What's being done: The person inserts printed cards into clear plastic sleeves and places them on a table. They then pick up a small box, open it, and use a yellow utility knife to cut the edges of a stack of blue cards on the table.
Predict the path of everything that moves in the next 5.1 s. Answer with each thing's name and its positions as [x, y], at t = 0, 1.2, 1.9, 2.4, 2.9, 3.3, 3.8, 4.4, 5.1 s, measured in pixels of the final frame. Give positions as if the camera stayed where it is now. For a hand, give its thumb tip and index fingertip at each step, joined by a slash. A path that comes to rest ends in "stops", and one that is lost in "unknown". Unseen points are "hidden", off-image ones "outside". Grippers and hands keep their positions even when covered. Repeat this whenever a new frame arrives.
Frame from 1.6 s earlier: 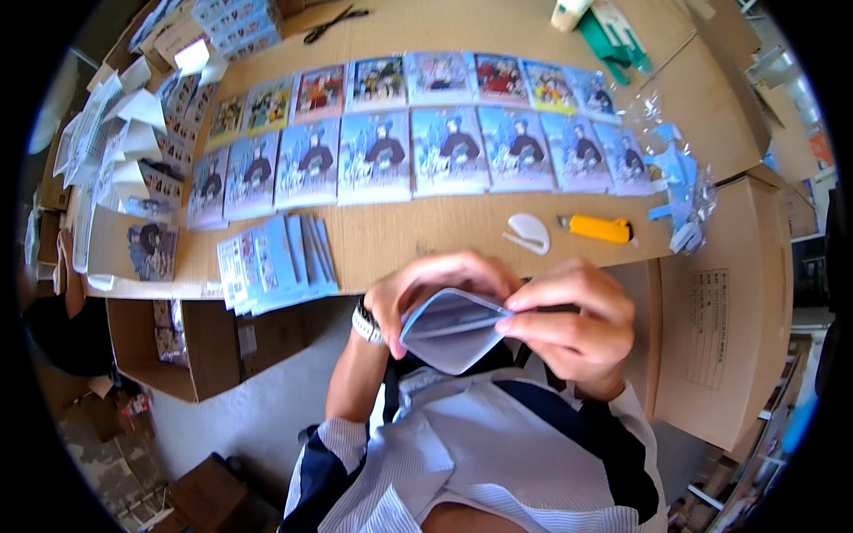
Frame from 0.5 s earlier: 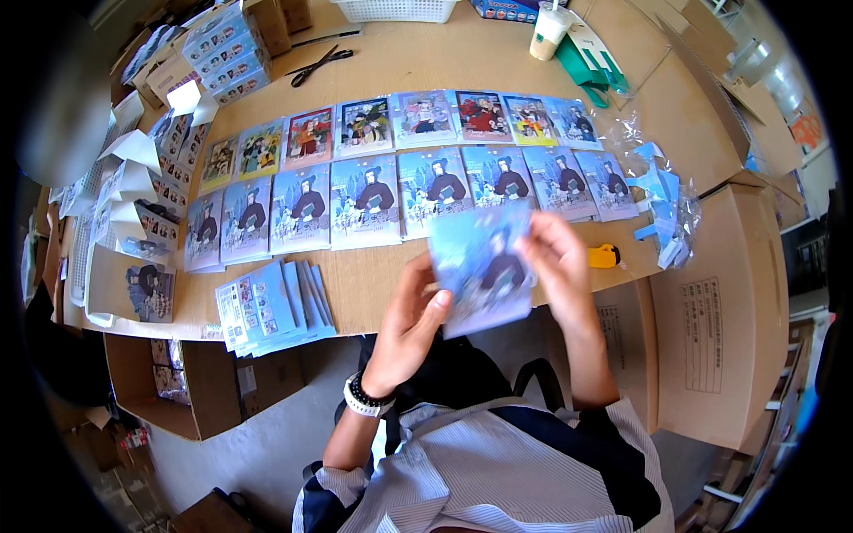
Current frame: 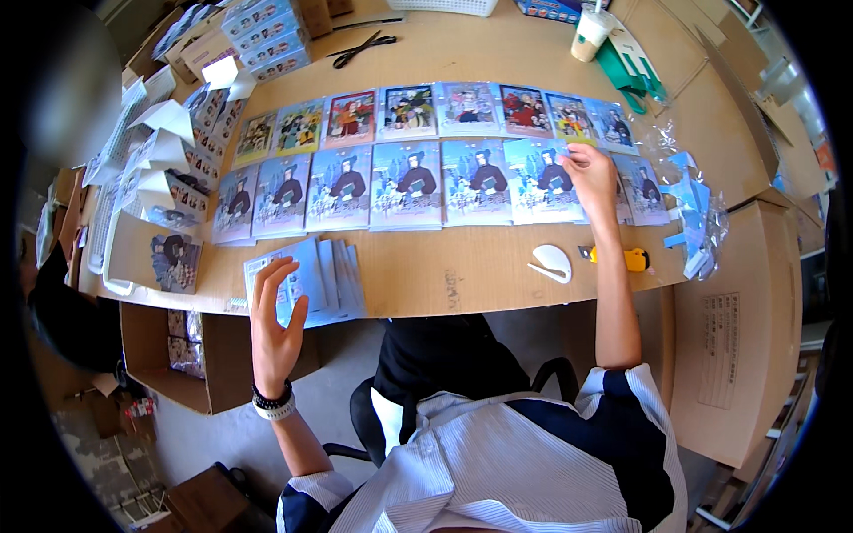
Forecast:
blue illustrated card packet: [291, 277] [270, 289] [343, 353] [366, 348] [437, 309] [536, 264] [530, 301] [613, 171] [594, 179]
left hand: [302, 300]/[296, 267] [315, 337]/[280, 244] [364, 426]/[385, 293] [368, 425]/[402, 297] [386, 390]/[465, 262] [510, 328]/[539, 230] [484, 387]/[561, 257] [512, 286]/[519, 242] [535, 225]/[558, 202]
right hand: [558, 158]/[567, 146] [539, 213]/[529, 203] [429, 362]/[403, 355] [433, 337]/[413, 330] [453, 330]/[471, 290] [476, 324]/[547, 256] [481, 327]/[551, 284] [593, 197]/[627, 172] [579, 208]/[592, 186]

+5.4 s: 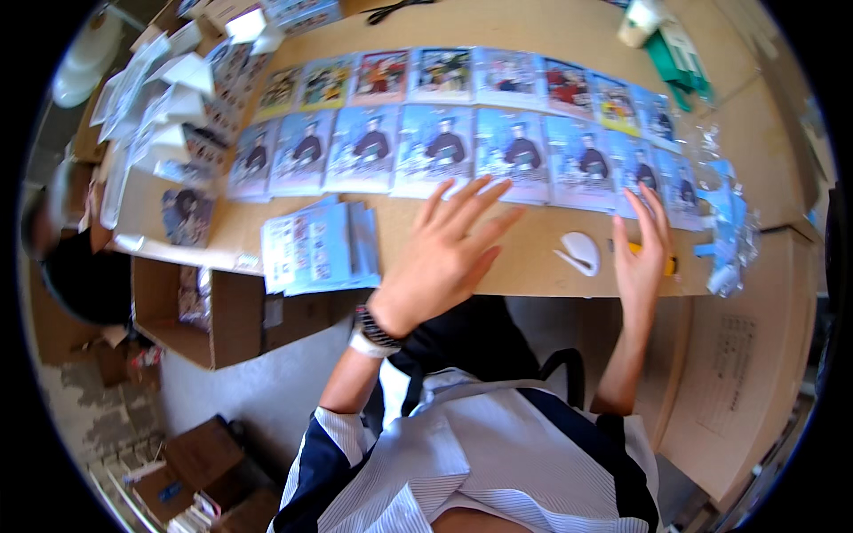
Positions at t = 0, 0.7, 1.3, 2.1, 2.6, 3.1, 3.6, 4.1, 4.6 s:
blue illustrated card packet: [305, 248] [320, 245] [347, 325] [385, 284] [240, 163] [253, 164] [239, 167] stops
blue illustrated card packet: hidden hidden [295, 251] [295, 251] [295, 251] [295, 251] [306, 251] [263, 295] [282, 318]
left hand: [490, 251]/[523, 207] [337, 288]/[327, 201] [365, 408]/[375, 245] [332, 287]/[373, 250] [218, 171]/[216, 161] [249, 172]/[236, 144] [332, 289]/[313, 202] [274, 358]/[281, 205] [284, 386]/[332, 245]
right hand: [619, 219]/[628, 192] [521, 277]/[518, 243] [444, 345]/[421, 325] [431, 311]/[439, 298] [407, 321]/[400, 287] [422, 317]/[418, 284] [421, 322]/[415, 289] [421, 326]/[413, 294] [415, 324]/[404, 288]

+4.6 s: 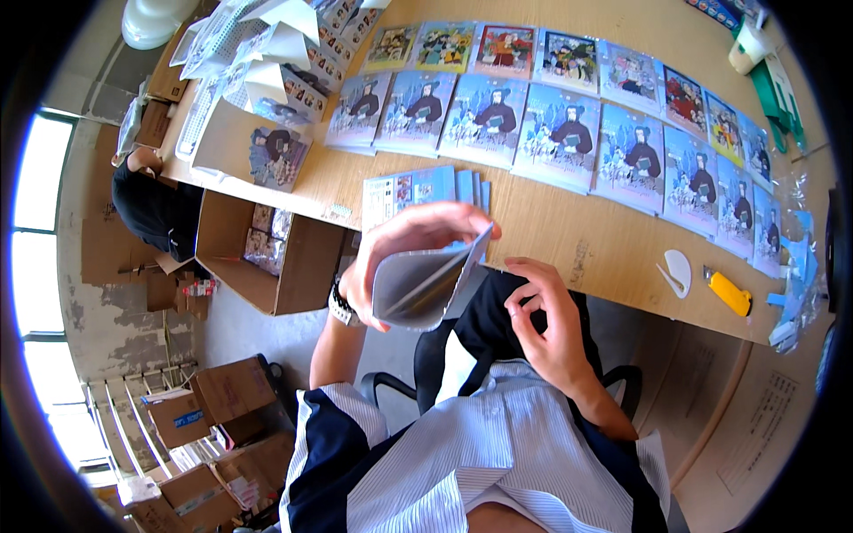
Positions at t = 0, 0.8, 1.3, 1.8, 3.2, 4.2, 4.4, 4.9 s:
blue illustrated card packet: [426, 281] [517, 255] [412, 108] stops
blue illustrated card packet: [407, 193] [407, 193] [407, 193] [407, 193] [481, 300] [466, 295] [458, 311] [467, 286]
left hand: [376, 350]/[463, 210] [457, 324]/[505, 239] [390, 91]/[372, 78] [437, 215]/[446, 144] [428, 365]/[511, 257] [386, 350]/[478, 240] [376, 353]/[481, 262] [375, 324]/[477, 246]
right hand: [510, 307]/[512, 269] [541, 283]/[544, 279] [519, 293]/[522, 262] [526, 295]/[527, 267] [499, 304]/[515, 267] [519, 260]/[516, 243] [509, 267]/[508, 250] [511, 262]/[510, 246]

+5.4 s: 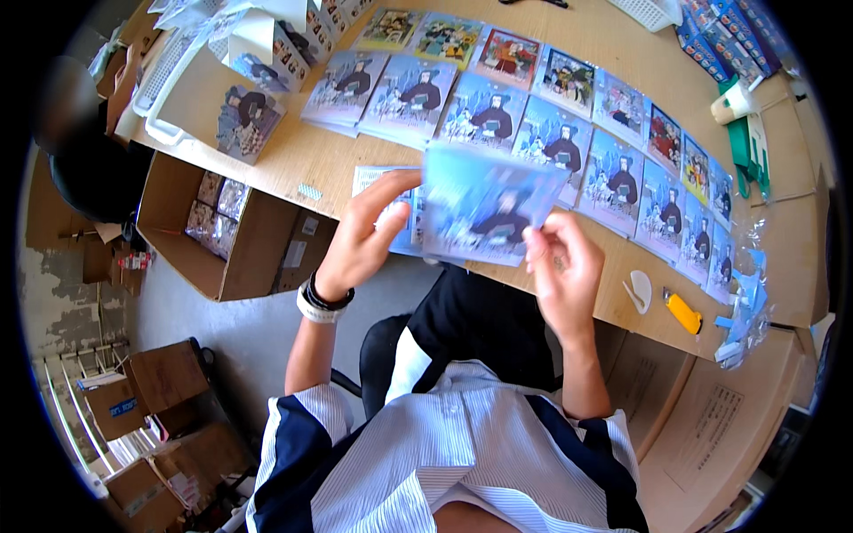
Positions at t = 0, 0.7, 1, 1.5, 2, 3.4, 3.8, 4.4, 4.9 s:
blue illustrated card packet: [488, 207] [479, 118] stops
blue illustrated card packet: [386, 200] [425, 209] [398, 241] [427, 262] [451, 263] [610, 184] [618, 184] stops
blue illustrated card packet: hidden hidden hidden [415, 186] [415, 186] [409, 207] [427, 252] [463, 291] [478, 286]
left hand: [420, 221]/[431, 180] [434, 260]/[435, 162] [379, 340]/[423, 163] [384, 358]/[463, 186] [437, 338]/[497, 204] [419, 262]/[438, 174] [428, 337]/[458, 197] [438, 378]/[513, 247] [440, 367]/[522, 251]
right hand: [526, 227]/[533, 230] [518, 128]/[521, 114] [468, 244]/[463, 220] [478, 272]/[478, 255] [494, 271]/[503, 250] [632, 205]/[646, 195] [567, 255]/[572, 242] [505, 293]/[505, 276] [507, 283]/[526, 246]

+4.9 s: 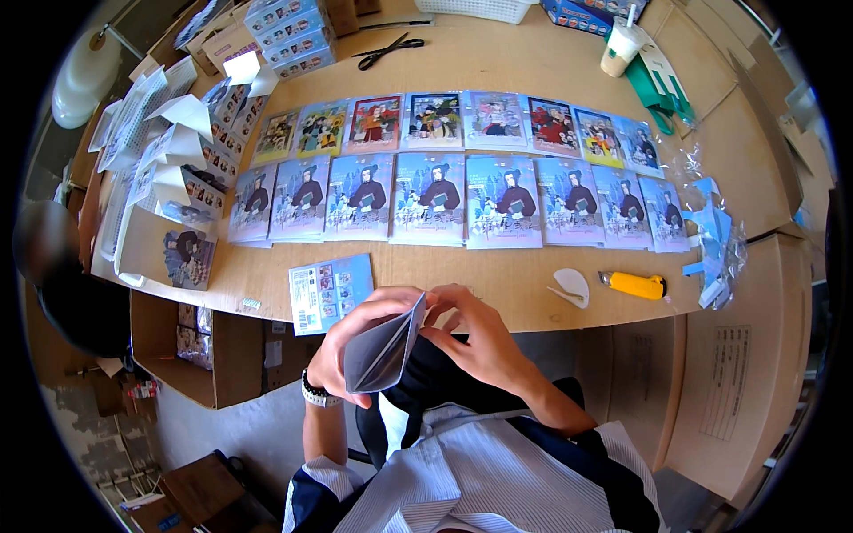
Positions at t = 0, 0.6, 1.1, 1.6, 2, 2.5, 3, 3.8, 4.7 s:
blue illustrated card packet: [384, 349] [416, 354] [409, 358] [404, 281] [432, 197] stops
blue illustrated card packet: [331, 292] [331, 292] [331, 292] [331, 292] [340, 297] [339, 287] [362, 347] [404, 371] [419, 359]
left hand: [365, 423]/[404, 309] [378, 428]/[434, 305] [361, 427]/[428, 304] [367, 337]/[368, 261] [358, 336]/[335, 267] [352, 318]/[340, 263] [385, 400]/[377, 298] [442, 412]/[427, 301] [447, 406]/[442, 306]
right hand: [420, 335]/[419, 299] [436, 326]/[437, 303] [432, 328]/[432, 305] [447, 289]/[457, 272] [459, 207]/[476, 190] [425, 303]/[424, 288] [373, 399]/[397, 273] [388, 400]/[427, 278] [400, 378]/[451, 278]

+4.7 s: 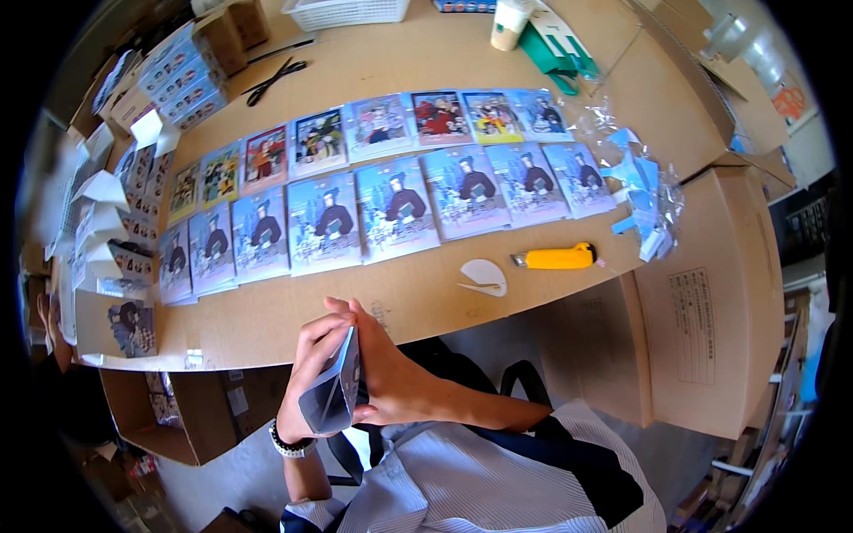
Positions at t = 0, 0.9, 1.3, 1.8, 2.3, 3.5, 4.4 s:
blue illustrated card packet: [333, 384] [455, 325] [591, 179] [579, 175] stops
left hand: [381, 423]/[349, 327] [472, 359]/[475, 281] [437, 301]/[436, 245] [393, 257]/[393, 214] [375, 258]/[369, 207] [240, 272]/[235, 244] [232, 315]/[215, 295]
right hand: [334, 403]/[351, 298] [399, 357]/[511, 257] [554, 216]/[611, 168] [572, 188]/[585, 164] [459, 252]/[445, 220] [327, 292]/[302, 279] [228, 116]/[193, 91]

